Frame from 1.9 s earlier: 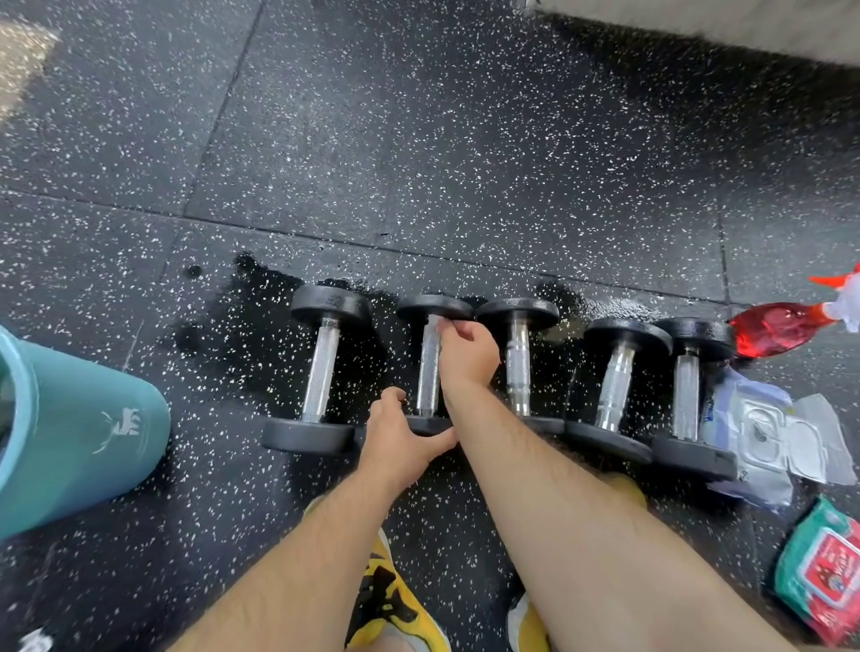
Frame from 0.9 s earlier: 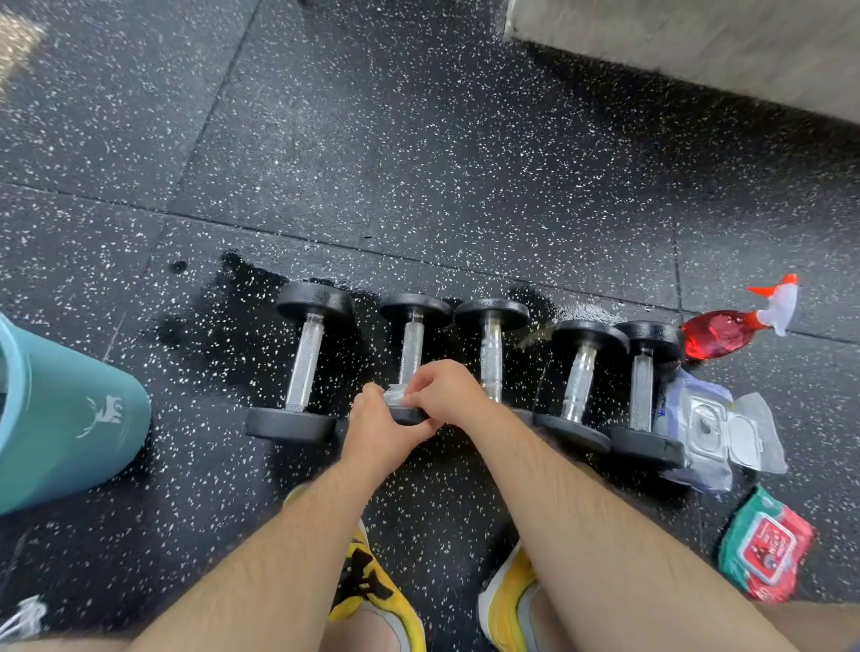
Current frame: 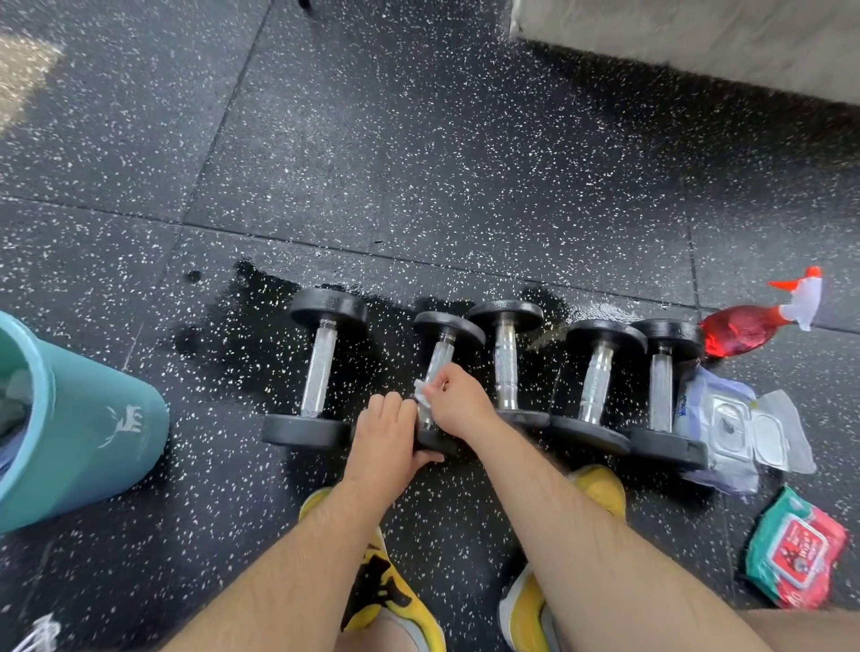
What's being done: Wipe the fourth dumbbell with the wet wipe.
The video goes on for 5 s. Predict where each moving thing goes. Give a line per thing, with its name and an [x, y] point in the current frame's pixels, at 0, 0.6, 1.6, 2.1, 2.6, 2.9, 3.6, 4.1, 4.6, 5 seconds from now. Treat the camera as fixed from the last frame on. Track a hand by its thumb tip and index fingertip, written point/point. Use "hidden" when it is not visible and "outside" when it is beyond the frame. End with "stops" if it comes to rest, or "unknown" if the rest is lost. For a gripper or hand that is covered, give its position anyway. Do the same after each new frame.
white wet wipe: [423, 391] [439, 361] [426, 364] [430, 355] [427, 363] [423, 377] [427, 366] [422, 380] [419, 386] [426, 390]
small black dumbbell with chrome handle: [435, 375] [432, 394] stops
left hand: [445, 457]/[409, 428] [451, 468]/[418, 442] stops
right hand: [430, 385]/[432, 390] [447, 355]/[455, 352] [435, 366]/[429, 375] [442, 355]/[436, 358] [442, 359]/[436, 361] [435, 370]/[429, 375] [441, 361]/[435, 363] [436, 375]/[430, 381] [436, 386]/[431, 388] [445, 390]/[443, 398]

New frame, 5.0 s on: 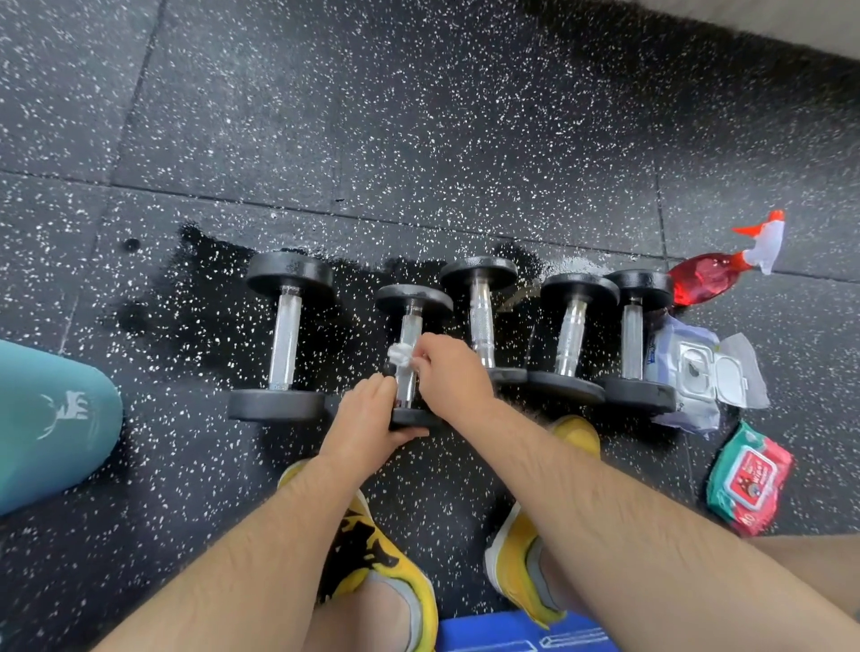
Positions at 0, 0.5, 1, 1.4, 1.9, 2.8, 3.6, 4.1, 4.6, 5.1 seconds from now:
white wet wipe: [400, 355] [397, 349] [390, 366] [391, 380] [397, 399] hidden [394, 336] [384, 323] [388, 313] [374, 318]
small black dumbbell with chrome handle: [407, 358] [408, 360] [406, 358] [406, 357] [407, 358] [407, 356] [401, 359] [385, 350] stops
left hand: [428, 430]/[394, 408] [428, 433]/[392, 409] [428, 431]/[393, 403] [426, 431]/[390, 403] [425, 432]/[387, 405] [423, 431]/[387, 402] [388, 419]/[380, 406] [382, 436]/[406, 404] [388, 421]/[417, 395] [378, 427]/[410, 397]
right hand: [420, 353]/[419, 362] [410, 354]/[405, 341] [400, 367]/[398, 371] [395, 378]/[393, 384] [409, 395]/[410, 397] [400, 390]/[402, 402] [408, 341]/[400, 348] [404, 320]/[396, 327] [393, 314]/[386, 314] [381, 319]/[372, 323]

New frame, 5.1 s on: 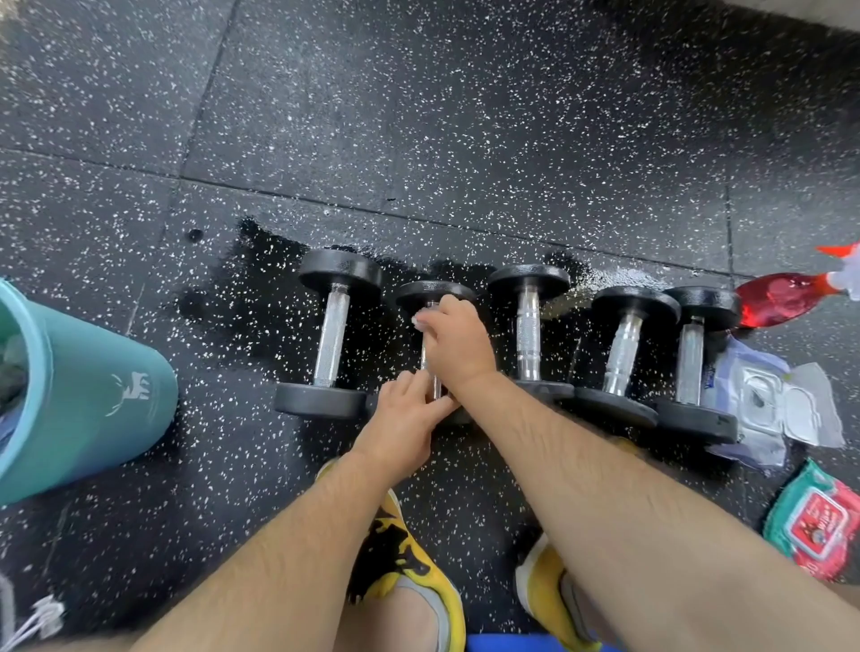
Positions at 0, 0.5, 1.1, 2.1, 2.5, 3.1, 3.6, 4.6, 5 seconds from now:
white wet wipe: [421, 320] [427, 312] [426, 318] [419, 340] [420, 345] [420, 333] [421, 369] [423, 351] [420, 369]
left hand: [418, 430]/[452, 403] [410, 434]/[454, 401] [417, 429]/[461, 400] [420, 425]/[457, 400] [422, 428]/[459, 400] [425, 426]/[459, 396] [425, 427]/[460, 398] [447, 425]/[424, 400] [451, 423]/[429, 390]
right hand: [428, 322]/[418, 324] [434, 311]/[429, 320] [440, 316]/[434, 324] [432, 341]/[426, 340] [440, 350]/[438, 355] [438, 333]/[439, 345] [438, 360]/[426, 360] [438, 349]/[440, 355] [438, 365]/[428, 369]

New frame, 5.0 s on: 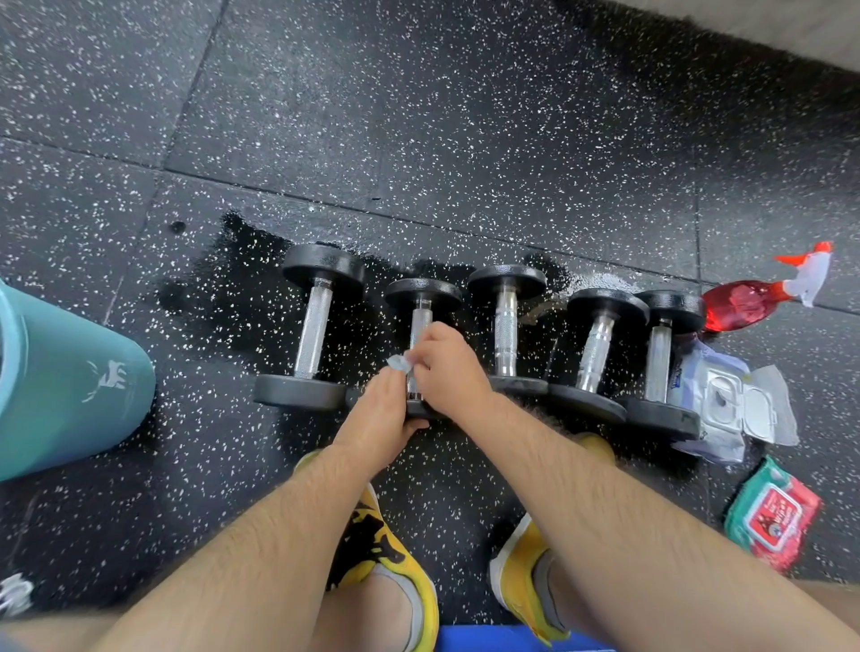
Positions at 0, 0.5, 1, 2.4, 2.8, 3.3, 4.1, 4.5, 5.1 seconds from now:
white wet wipe: [399, 363] [409, 375] hidden [404, 342] [403, 308] [402, 323] [412, 316] [412, 318] [408, 334]
left hand: [428, 416]/[407, 384] [426, 418]/[408, 385] [423, 418]/[404, 389] [391, 445]/[419, 408] [420, 419]/[440, 394] [413, 417]/[444, 391] [408, 421]/[445, 389] [411, 421]/[447, 389] [403, 424]/[448, 389]
right hand: [417, 360]/[407, 364] [412, 368]/[408, 367] [409, 389]/[403, 394] [418, 343]/[412, 345] [423, 307]/[417, 305] [422, 325]/[416, 321] [422, 340]/[409, 331] [428, 323]/[411, 319] [427, 343]/[406, 336]

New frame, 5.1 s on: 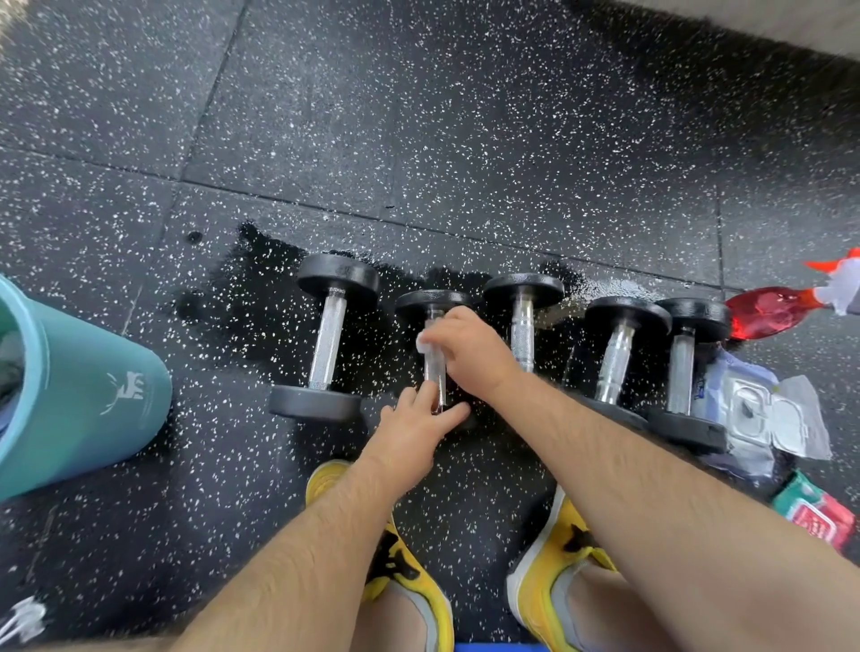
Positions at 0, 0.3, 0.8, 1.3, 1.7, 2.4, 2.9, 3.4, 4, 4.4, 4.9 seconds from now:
white wet wipe: [423, 344] [424, 339] [418, 355] [426, 346] [425, 371] [431, 390] [425, 389] [427, 388] [425, 378] [429, 372] [424, 367]
left hand: [418, 436]/[464, 400] [412, 434]/[433, 407] [413, 417]/[419, 398] [433, 409]/[418, 394] [436, 408]/[424, 382] [432, 411]/[419, 394] [429, 412]/[416, 396] [428, 412]/[412, 395] [428, 412]/[416, 395] [429, 411]/[424, 391] [422, 414]/[423, 386]
right hand: [442, 353]/[421, 346] [439, 343]/[424, 335] [429, 347]/[418, 347] [442, 346]/[432, 345] [434, 366]/[423, 361] [438, 388]/[430, 387] [430, 387]/[422, 387] [441, 385]/[433, 387] [425, 376]/[448, 380] [431, 382]/[443, 388] [426, 367]/[443, 384]

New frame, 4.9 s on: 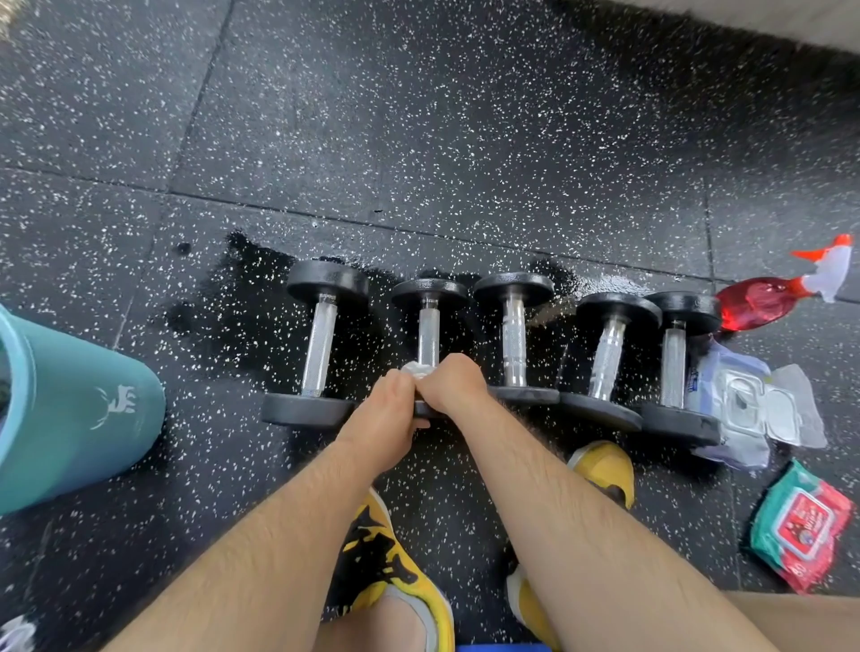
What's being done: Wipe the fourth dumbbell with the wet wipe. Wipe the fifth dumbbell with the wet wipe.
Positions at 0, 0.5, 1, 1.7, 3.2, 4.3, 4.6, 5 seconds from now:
white wet wipe: [417, 370] [419, 352] [418, 348] [421, 310] [429, 350] [395, 349] [383, 342] [354, 307]
thick black dumbbell with chrome handle: [318, 347] [318, 347] [318, 347] [318, 347] [318, 347] [318, 347] [338, 347] [344, 350]
left hand: [416, 417]/[416, 389] [426, 416]/[415, 385] [428, 412]/[414, 396] [424, 412]/[415, 401] [431, 411]/[421, 398] [362, 398]/[295, 398] [368, 407]/[291, 378] [383, 416]/[318, 397]
right hand: [419, 370]/[436, 386] [414, 358]/[440, 366] [415, 356]/[439, 358] [420, 310]/[436, 324] [447, 357]/[456, 358] [402, 335]/[409, 355] [390, 331]/[391, 327] [357, 305]/[352, 313]

